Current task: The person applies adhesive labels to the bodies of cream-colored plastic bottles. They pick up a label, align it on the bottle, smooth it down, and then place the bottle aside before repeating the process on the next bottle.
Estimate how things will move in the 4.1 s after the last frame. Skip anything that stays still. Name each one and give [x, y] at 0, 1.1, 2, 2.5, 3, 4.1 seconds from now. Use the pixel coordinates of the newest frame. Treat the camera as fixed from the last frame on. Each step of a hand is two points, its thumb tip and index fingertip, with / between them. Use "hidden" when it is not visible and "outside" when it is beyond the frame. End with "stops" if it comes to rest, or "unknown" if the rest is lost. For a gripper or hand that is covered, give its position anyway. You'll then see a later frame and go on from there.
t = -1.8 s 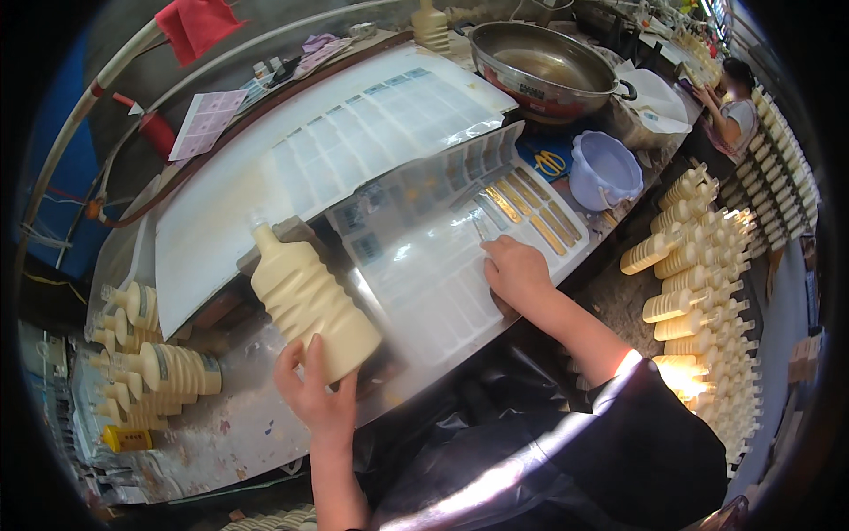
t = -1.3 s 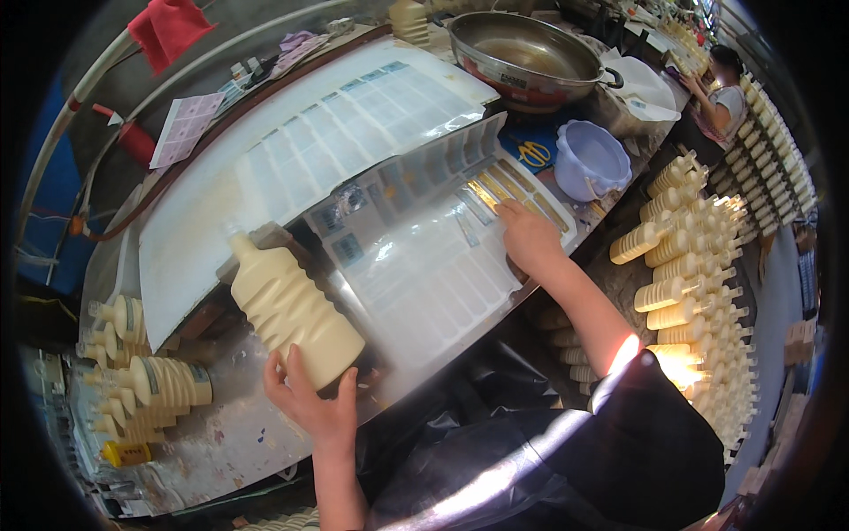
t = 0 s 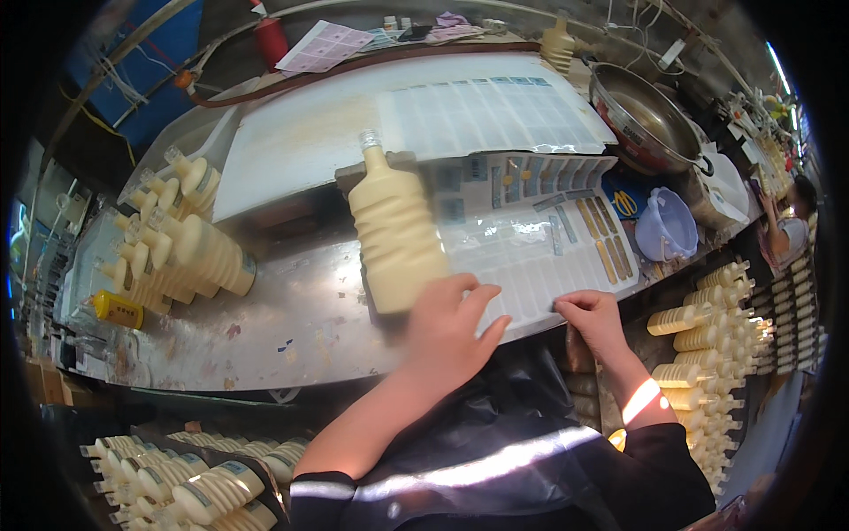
brown flat scraper: [578, 348] [449, 247] [433, 247] [442, 236] [433, 249] [439, 244]
left hand: [496, 317]/[489, 293] [366, 202]/[358, 191] [351, 207]/[344, 194] [340, 202]/[334, 195] [367, 195]/[355, 194] [362, 197]/[352, 194]
right hand: [558, 307]/[555, 306] [410, 193]/[416, 203] [403, 192]/[410, 203] [412, 181]/[412, 188] [396, 195]/[400, 190] [403, 184]/[396, 189]

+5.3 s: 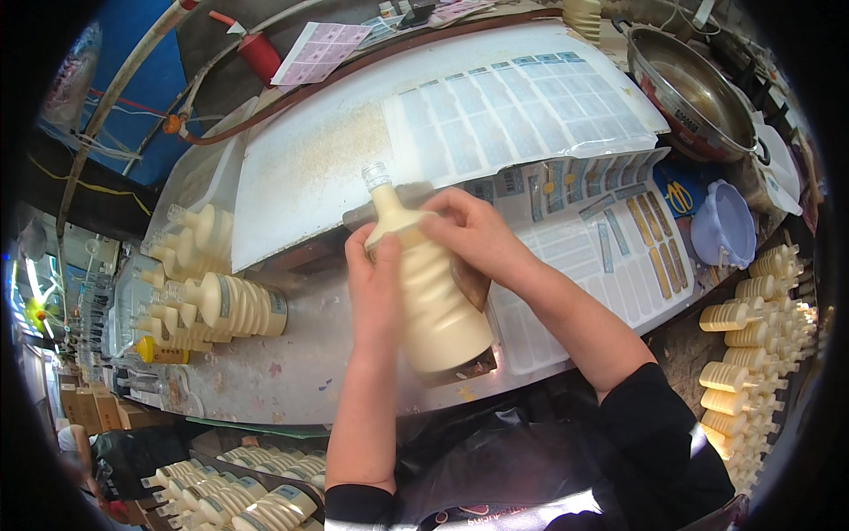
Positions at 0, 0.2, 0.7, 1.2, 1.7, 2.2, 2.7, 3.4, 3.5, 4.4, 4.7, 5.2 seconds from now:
brown flat scraper: [472, 281] [472, 283] [474, 282] [473, 286] [475, 285] [472, 284] [476, 271] [458, 283] [451, 272] [478, 280] [478, 280] [381, 278]
left hand: [386, 234]/[380, 227] [386, 235]/[380, 227] [387, 234]/[383, 228] [389, 234]/[384, 227] [388, 234]/[384, 227] [386, 235]/[382, 226] [386, 233]/[382, 225] [361, 242]/[381, 227] [356, 245]/[384, 226] [369, 240]/[384, 227] [374, 239]/[388, 227] [367, 253]/[382, 243]
right hand: [421, 222]/[424, 216] [424, 225]/[427, 220] [424, 224]/[426, 217] [422, 231]/[430, 216] [422, 228]/[429, 218] [418, 230]/[430, 218] [438, 205]/[433, 205] [445, 254]/[434, 237] [442, 255]/[432, 243] [432, 231]/[436, 213] [432, 231]/[438, 213] [410, 287]/[385, 284]

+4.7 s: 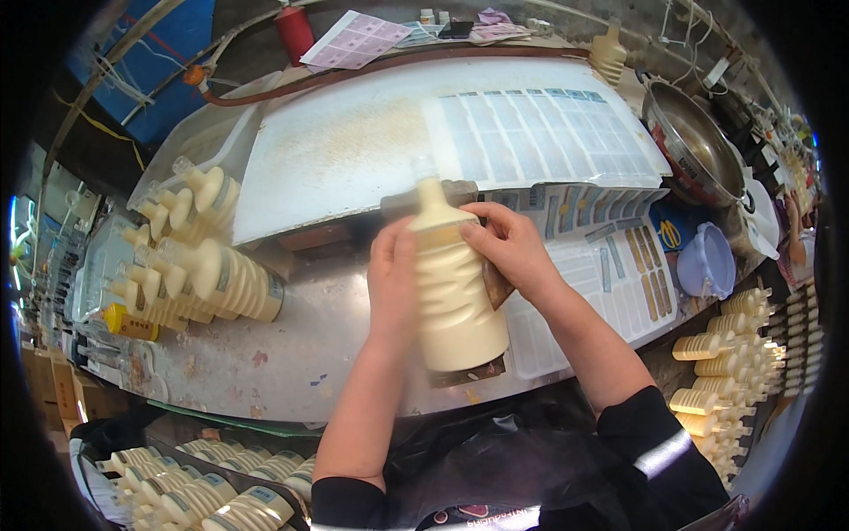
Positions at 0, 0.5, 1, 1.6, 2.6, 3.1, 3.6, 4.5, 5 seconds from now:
brown flat scraper: [497, 283] [421, 265] [419, 242] [460, 206] [483, 192] [502, 233] [498, 281] [440, 246] [398, 221]
left hand: [401, 230]/[412, 221] [391, 243]/[405, 236] [390, 254]/[407, 239] [402, 242]/[402, 234] [412, 233]/[396, 225] [415, 267]/[382, 232] [466, 288]/[391, 234] [457, 285]/[429, 262] [482, 286]/[423, 249]
right hand: [463, 230]/[463, 215] [448, 278]/[428, 271] [440, 265]/[420, 251] [464, 209]/[469, 185] [487, 189]/[497, 171] [497, 197]/[491, 191] [457, 218]/[454, 215] [409, 293]/[408, 287] [423, 241]/[423, 229]

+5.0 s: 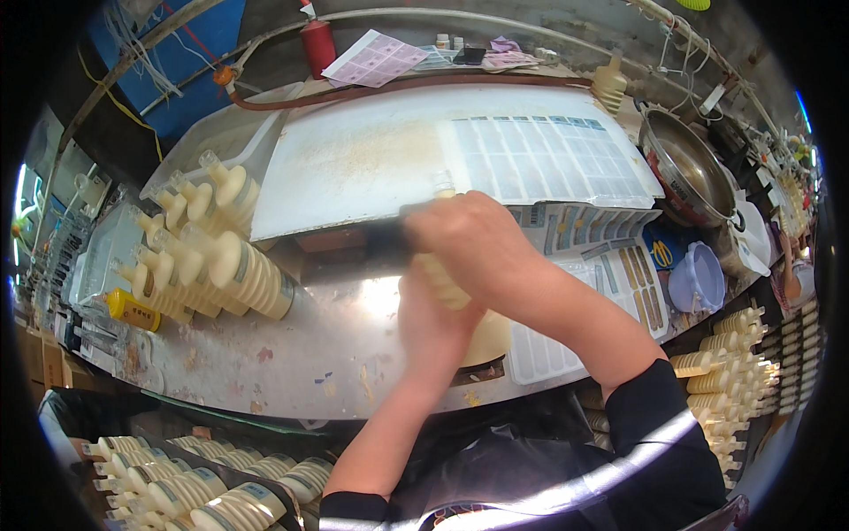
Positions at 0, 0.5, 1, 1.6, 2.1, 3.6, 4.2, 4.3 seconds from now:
brown flat scraper: [417, 226] [456, 205] [491, 207] [492, 222] [492, 235] [568, 223] [610, 205] [613, 209]
translucent white cover sheet: [549, 159] [549, 159] [549, 159] [549, 159] [549, 159] [585, 151] stops
left hand: [487, 292]/[435, 255] [486, 305]/[434, 244] [478, 306]/[408, 246] [469, 301]/[437, 266] [476, 301]/[417, 237] [467, 331]/[409, 282] [461, 325]/[407, 276] [460, 325]/[406, 277]
right hand: [438, 246]/[439, 235] [465, 199]/[475, 181] [494, 207]/[505, 191] [408, 284]/[408, 275] [504, 235]/[507, 218] [553, 183]/[568, 183] [599, 163]/[595, 167] [596, 167]/[592, 174]

